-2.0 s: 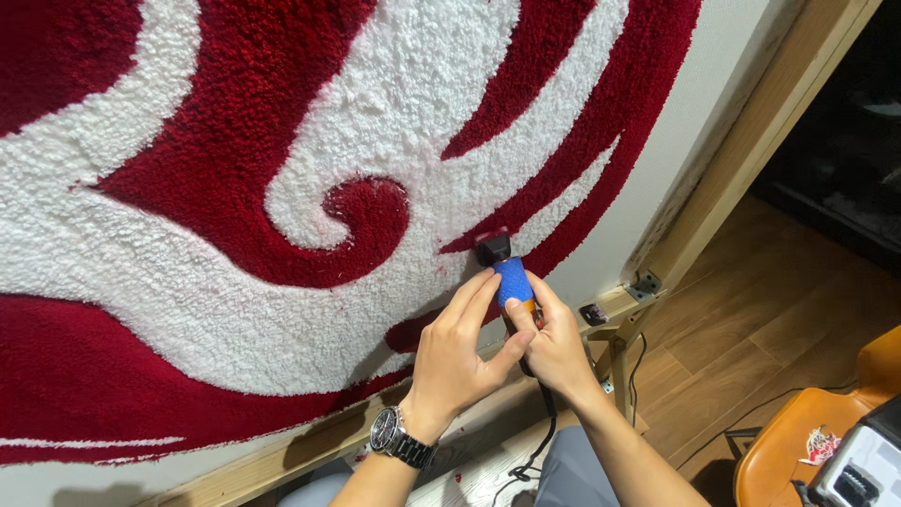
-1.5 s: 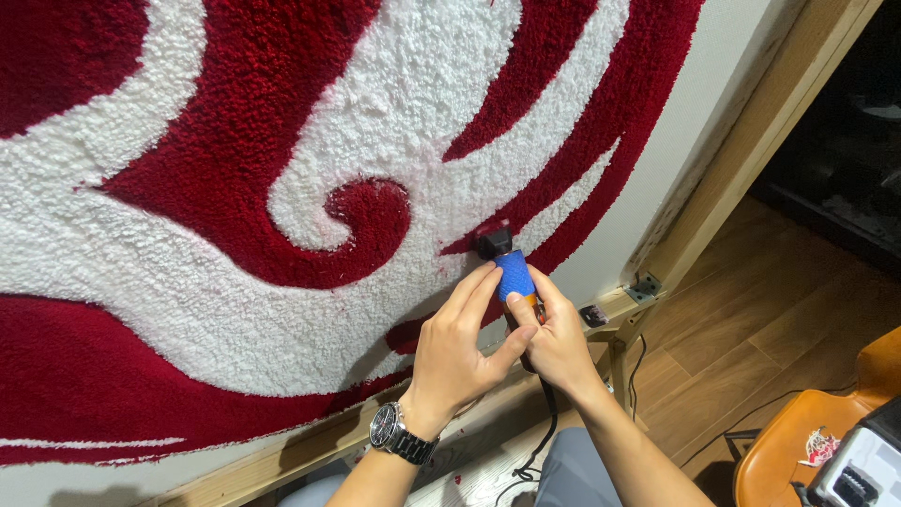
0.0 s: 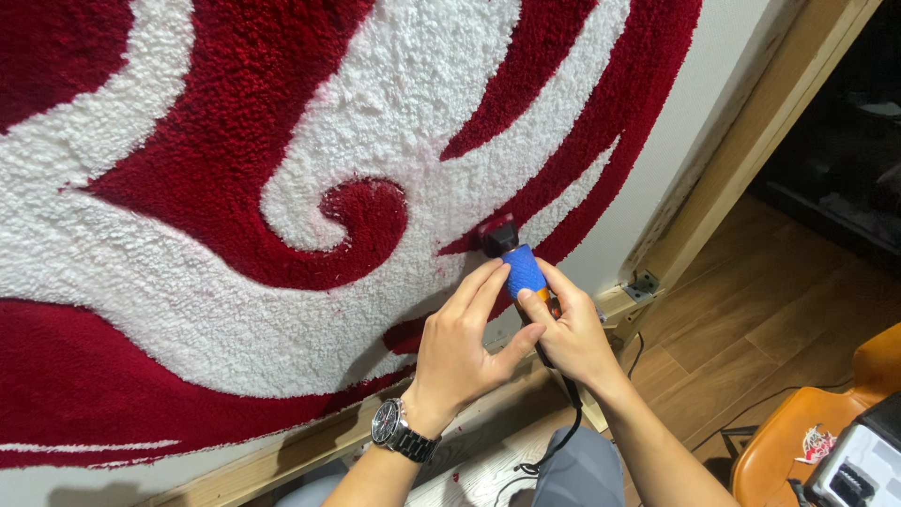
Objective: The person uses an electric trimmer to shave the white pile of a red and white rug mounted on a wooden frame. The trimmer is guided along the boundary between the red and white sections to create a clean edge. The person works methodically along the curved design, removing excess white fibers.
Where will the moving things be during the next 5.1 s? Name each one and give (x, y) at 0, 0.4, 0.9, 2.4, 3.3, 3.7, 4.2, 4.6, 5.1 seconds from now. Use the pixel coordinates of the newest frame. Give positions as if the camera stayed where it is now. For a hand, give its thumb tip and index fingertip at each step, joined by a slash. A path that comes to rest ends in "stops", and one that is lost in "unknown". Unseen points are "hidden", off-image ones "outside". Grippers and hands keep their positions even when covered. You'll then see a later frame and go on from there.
left hand: (546, 328)/(509, 267) (547, 328)/(511, 268) (546, 322)/(508, 260) (547, 332)/(515, 280) (549, 335)/(518, 282) (553, 330)/(521, 276) (546, 336)/(516, 284) (549, 332)/(518, 279) (552, 329)/(518, 275)
right hand: (522, 293)/(519, 261) (522, 293)/(517, 264) (521, 285)/(517, 256) (524, 299)/(521, 271) (524, 303)/(522, 276) (524, 299)/(522, 272) (525, 307)/(521, 279) (525, 304)/(521, 277) (529, 296)/(525, 268)

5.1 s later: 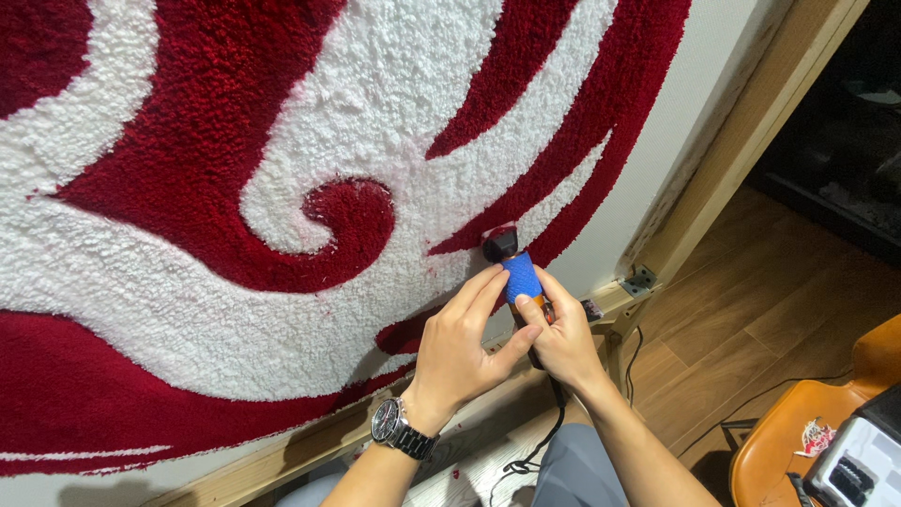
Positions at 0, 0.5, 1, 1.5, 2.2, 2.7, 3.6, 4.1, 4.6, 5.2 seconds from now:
electric trimmer with blue grip: (527, 296) (510, 313) (505, 309) (494, 318) (485, 319) (493, 311) (506, 297) (522, 284) (545, 278) (557, 282)
left hand: (543, 329)/(509, 273) (534, 338)/(501, 284) (533, 333)/(501, 279) (511, 335)/(491, 288) (499, 329)/(481, 288) (508, 328)/(487, 284) (526, 327)/(499, 272) (546, 326)/(512, 265) (547, 307)/(524, 261) (546, 267)/(538, 260)
right hand: (522, 294)/(518, 265) (506, 307)/(495, 288) (506, 298)/(486, 299) (498, 310)/(479, 299) (487, 308)/(473, 315) (494, 302)/(478, 304) (511, 289)/(493, 286) (525, 276)/(504, 272) (554, 270)/(535, 261) (549, 285)/(544, 254)

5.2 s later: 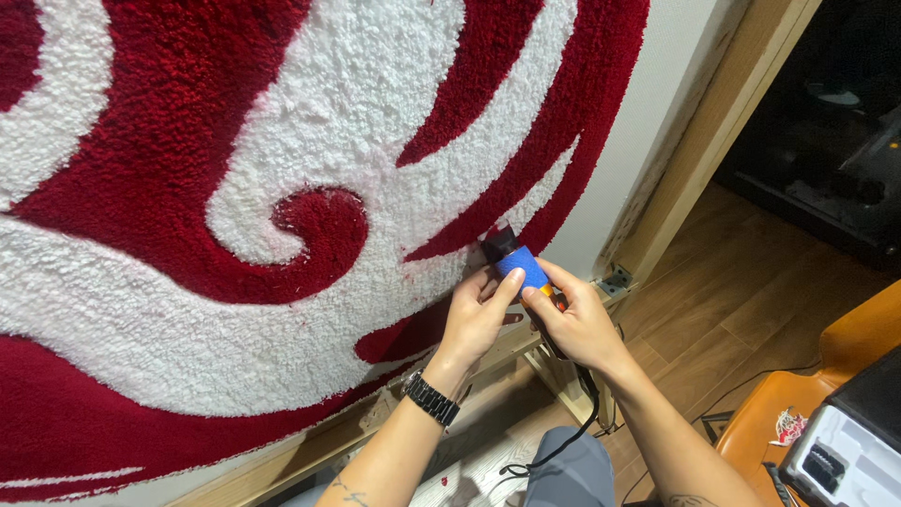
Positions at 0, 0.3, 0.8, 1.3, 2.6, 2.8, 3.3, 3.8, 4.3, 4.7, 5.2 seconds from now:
electric trimmer with blue grip: (536, 286) (534, 287) (532, 283) (531, 278) (534, 263) (533, 260) (533, 257) (548, 268) (546, 260) (547, 254) (546, 247)
left hand: (524, 271)/(517, 265) (521, 270)/(516, 267) (519, 265)/(509, 260) (517, 260)/(508, 256) (519, 242)/(505, 240) (518, 241)/(506, 239) (523, 237)/(514, 237) (531, 249)/(526, 246) (531, 239)/(528, 239) (531, 230)/(530, 234) (532, 224)/(532, 228)
right hand: (529, 289)/(523, 258) (525, 288)/(518, 256) (525, 284)/(516, 252) (525, 281)/(516, 249) (525, 266)/(518, 233) (526, 263)/(518, 232) (526, 260)/(518, 229) (539, 271)/(531, 239) (540, 262)/(532, 230) (541, 257)/(532, 225) (541, 248)/(531, 216)

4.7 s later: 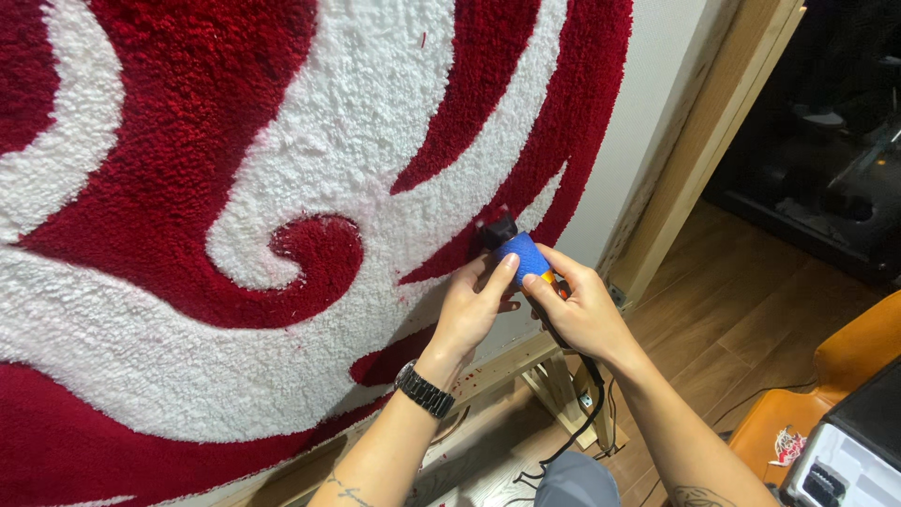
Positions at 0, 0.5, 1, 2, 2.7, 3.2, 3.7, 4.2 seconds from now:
electric trimmer with blue grip: (535, 275) (533, 268) (544, 279) (544, 292) (540, 288) stops
left hand: (519, 252)/(519, 255) (519, 246)/(520, 250) (529, 256)/(529, 258) (531, 272)/(529, 272) (528, 265)/(525, 265) (527, 268)/(522, 269) (530, 262)/(522, 266) (528, 259)/(518, 261)
right hand: (530, 277)/(521, 247) (529, 269)/(520, 238) (538, 283)/(531, 251) (541, 293)/(536, 264) (536, 287)/(531, 257) stops

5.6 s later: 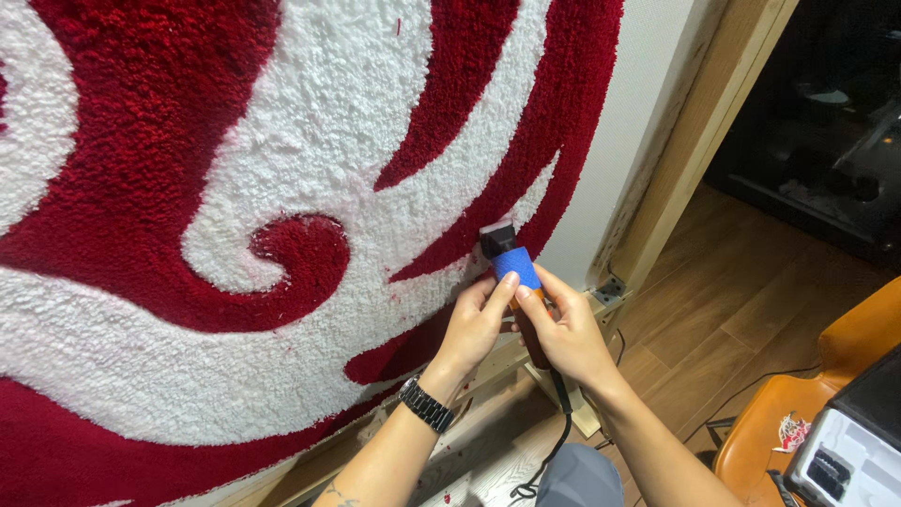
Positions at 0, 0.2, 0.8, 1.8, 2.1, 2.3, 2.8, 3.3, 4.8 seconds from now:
electric trimmer with blue grip: (524, 290) (524, 285) (527, 277) (533, 264) (534, 268) (530, 279) (528, 268) (533, 258) (530, 268)
left hand: (524, 275)/(535, 288) (528, 272)/(536, 286) (528, 263)/(533, 275) (538, 247)/(542, 260) (541, 250)/(545, 261) (537, 262)/(541, 273) (529, 252)/(534, 266) (535, 242)/(539, 259) (531, 254)/(527, 260)
right hand: (520, 289)/(516, 257) (524, 283)/(519, 253) (527, 276)/(519, 248) (533, 261)/(524, 235) (533, 266)/(526, 239) (530, 276)/(523, 252) (531, 263)/(522, 241) (535, 256)/(524, 235) (534, 265)/(520, 246)

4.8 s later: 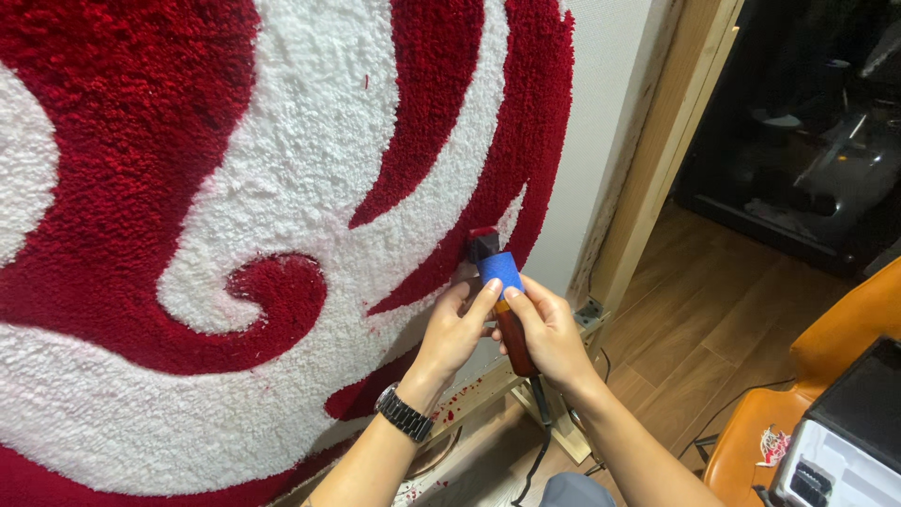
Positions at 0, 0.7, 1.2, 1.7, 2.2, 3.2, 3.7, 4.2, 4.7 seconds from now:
electric trimmer with blue grip: (505, 296) (507, 282) (513, 269) (522, 264) (499, 283) (507, 259) (514, 249) (548, 249) (558, 264)
left hand: (504, 283)/(503, 288) (501, 273)/(499, 282) (511, 255)/(511, 264) (521, 253)/(520, 255) (499, 271)/(501, 273) (510, 246)/(507, 248) (515, 234)/(512, 238) (529, 268)/(526, 273) (535, 265)/(532, 255)
right hand: (509, 293)/(495, 275) (511, 279)/(496, 262) (518, 266)/(502, 249) (527, 262)/(509, 246) (502, 279)/(485, 264) (512, 255)/(496, 238) (521, 244)/(502, 230) (531, 259)/(544, 208) (549, 266)/(546, 228)

